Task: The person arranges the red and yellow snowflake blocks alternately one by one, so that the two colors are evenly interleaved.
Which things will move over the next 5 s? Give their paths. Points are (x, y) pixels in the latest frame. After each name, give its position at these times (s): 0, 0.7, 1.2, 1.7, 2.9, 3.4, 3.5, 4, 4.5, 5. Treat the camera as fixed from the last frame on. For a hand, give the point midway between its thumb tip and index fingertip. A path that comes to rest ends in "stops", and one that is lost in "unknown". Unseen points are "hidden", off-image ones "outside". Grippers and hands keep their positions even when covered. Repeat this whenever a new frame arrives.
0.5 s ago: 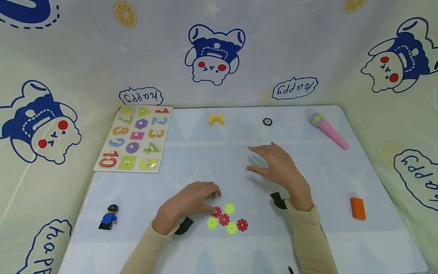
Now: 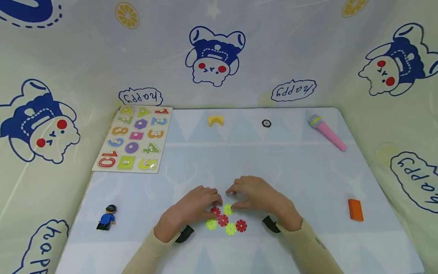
red snowflake block: (215, 212) (214, 214) (214, 214) (211, 199) (214, 146) stops
yellow snowflake block: (228, 209) (227, 210) (228, 210) (235, 207) (236, 169) (226, 145) (225, 145) (222, 146) stops
left hand: (216, 214) (213, 217) (213, 218) (211, 202) (214, 149) (213, 149) (213, 150) (214, 149) (218, 148) (222, 150)
right hand: (229, 202) (226, 214) (227, 214) (233, 210) (234, 171) (223, 147) (221, 147) (220, 148) (222, 152) (214, 230)

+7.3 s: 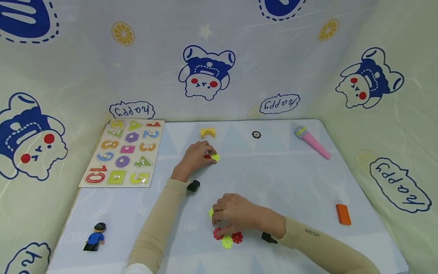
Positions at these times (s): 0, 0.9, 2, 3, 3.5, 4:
red snowflake block: (218, 234) (219, 236) (226, 171) (224, 158) stops
right hand: (214, 231) (217, 241) (224, 173) (221, 161) (220, 161) (219, 191)

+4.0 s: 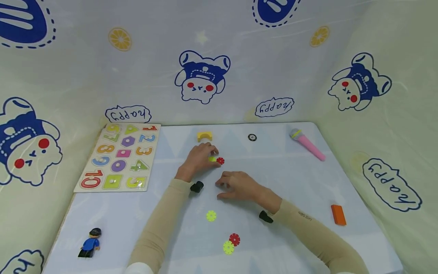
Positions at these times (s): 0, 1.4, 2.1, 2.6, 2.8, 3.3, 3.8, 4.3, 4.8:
yellow snowflake block: (211, 215) (222, 181) (229, 157) stops
left hand: (217, 161) (220, 162) (220, 162) (220, 163) (220, 163) (221, 161) (226, 162) stops
right hand: (216, 194) (219, 184) (226, 160) (226, 161) (226, 161) (226, 200) (225, 251) (232, 247) (233, 245)

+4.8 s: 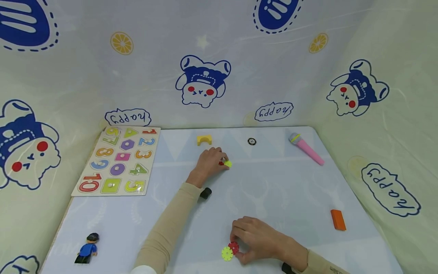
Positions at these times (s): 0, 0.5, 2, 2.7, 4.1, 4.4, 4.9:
red snowflake block: (233, 247) (235, 233) (236, 163) stops
yellow snowflake block: (227, 253) (227, 253) (227, 253) (227, 253) (227, 256) (229, 247) (242, 179)
left hand: (227, 165) (226, 165) (227, 165) (226, 165) (236, 165) stops
right hand: (233, 250) (236, 236) (237, 166) (228, 200) (223, 261) (225, 249) (240, 183)

